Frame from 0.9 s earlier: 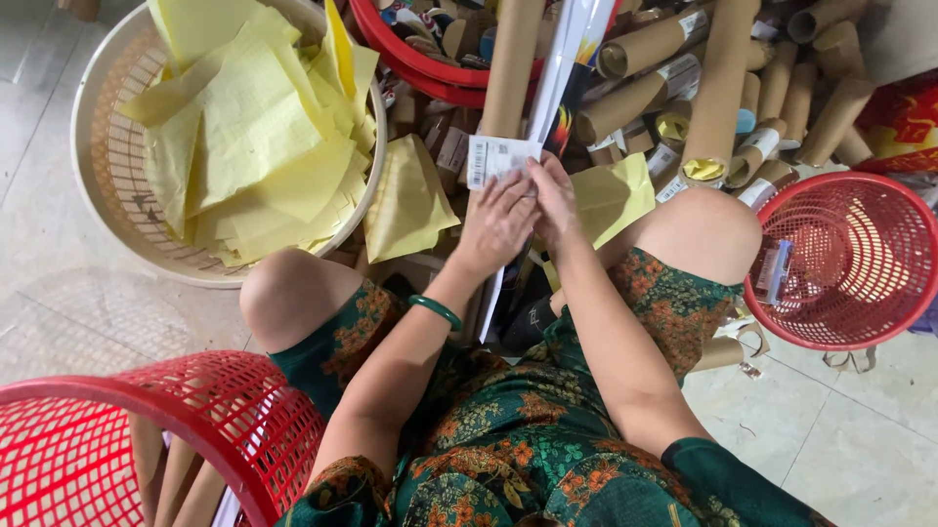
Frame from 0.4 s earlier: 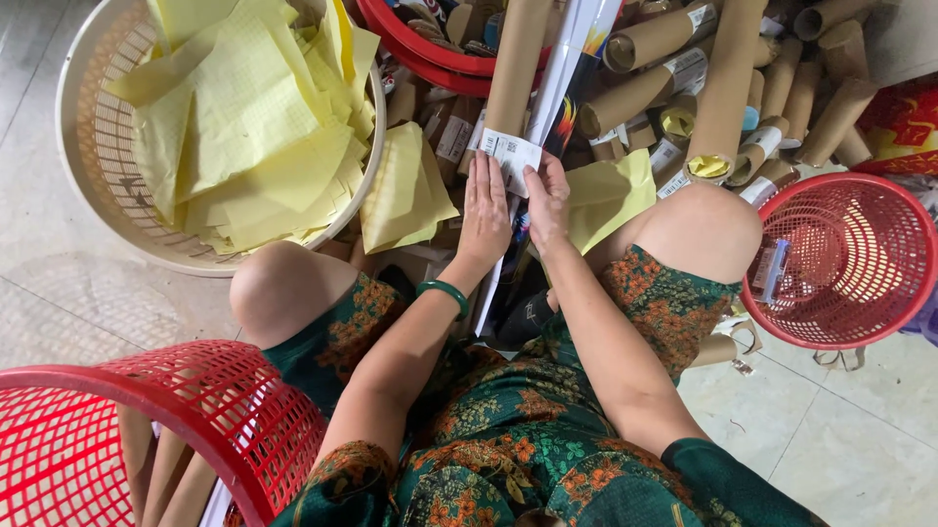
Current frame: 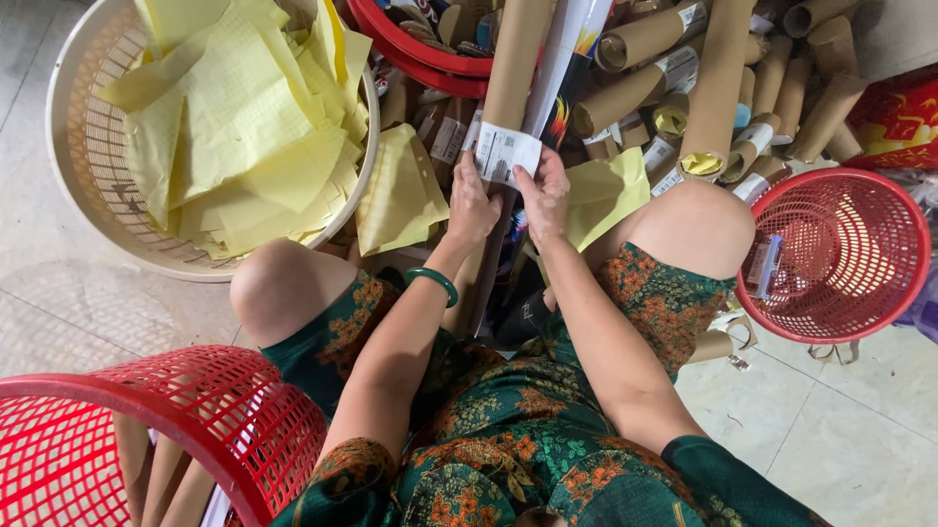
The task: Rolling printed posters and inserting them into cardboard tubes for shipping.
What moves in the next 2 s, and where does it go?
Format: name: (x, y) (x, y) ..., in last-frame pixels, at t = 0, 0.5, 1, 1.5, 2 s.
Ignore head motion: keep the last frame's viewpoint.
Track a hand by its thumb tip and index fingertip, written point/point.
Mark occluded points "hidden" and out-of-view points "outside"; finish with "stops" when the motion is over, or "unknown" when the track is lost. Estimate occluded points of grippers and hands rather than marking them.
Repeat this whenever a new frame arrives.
white shipping label: (507, 154) (499, 148) (492, 141) hidden hidden
left hand: (497, 196)/(465, 148) (504, 164)/(502, 136) (496, 157)/(465, 117) (546, 165)/(502, 97) (538, 178)/(527, 121)
right hand: (519, 165)/(530, 145) (521, 136)/(520, 121) (526, 150)/(568, 129) (579, 97)/(576, 77) (601, 25)/(614, 28)

